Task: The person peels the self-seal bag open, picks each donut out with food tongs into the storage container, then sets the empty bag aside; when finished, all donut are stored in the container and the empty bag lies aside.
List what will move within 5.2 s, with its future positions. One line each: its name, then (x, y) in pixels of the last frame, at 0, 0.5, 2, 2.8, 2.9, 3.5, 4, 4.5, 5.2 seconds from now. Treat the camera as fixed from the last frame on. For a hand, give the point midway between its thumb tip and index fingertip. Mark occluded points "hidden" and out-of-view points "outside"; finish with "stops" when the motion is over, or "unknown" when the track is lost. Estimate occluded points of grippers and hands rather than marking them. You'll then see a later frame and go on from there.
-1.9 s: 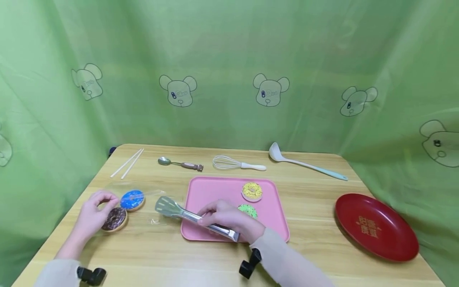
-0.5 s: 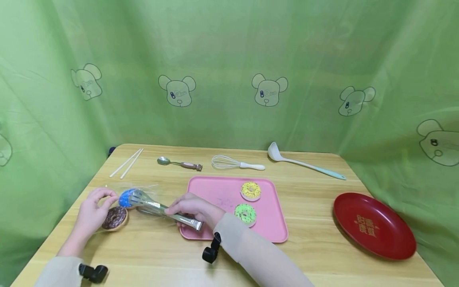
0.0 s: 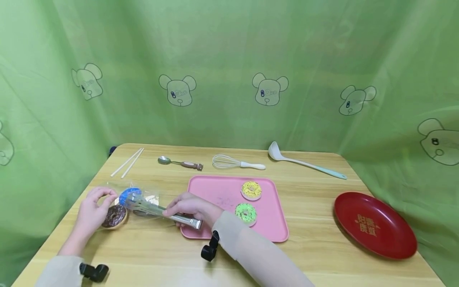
metal food tongs: (162, 211) (163, 211) (226, 217) (241, 219) (240, 220) (226, 221) (200, 218) (178, 216) (165, 210)
blue frosted donut: (131, 198) (130, 195) (185, 191) (207, 189) stops
right hand: (177, 212) (177, 211) (238, 215) (251, 217) (250, 218) (238, 219) (213, 216) (193, 213) (180, 208)

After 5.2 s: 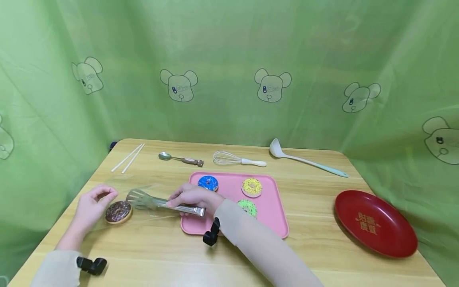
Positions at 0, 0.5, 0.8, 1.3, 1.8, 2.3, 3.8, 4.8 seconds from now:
metal food tongs: (166, 206) (161, 211) (160, 213) (171, 210) (185, 207) (205, 209) (251, 226) (274, 214)
chocolate sprinkled donut: (118, 212) (118, 212) (116, 217) (125, 212) (139, 205) (158, 203) (205, 214) (205, 213)
left hand: (131, 192) (131, 193) (130, 193) (131, 193) (129, 193) (129, 194) (130, 196) (140, 201)
right hand: (180, 204) (176, 209) (176, 211) (187, 208) (201, 205) (219, 207) (262, 223) (285, 212)

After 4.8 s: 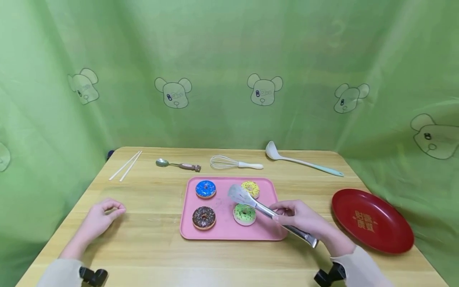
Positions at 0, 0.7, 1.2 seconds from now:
metal food tongs: (271, 214) (300, 204) (306, 202)
right hand: (282, 212) (309, 201) (315, 199)

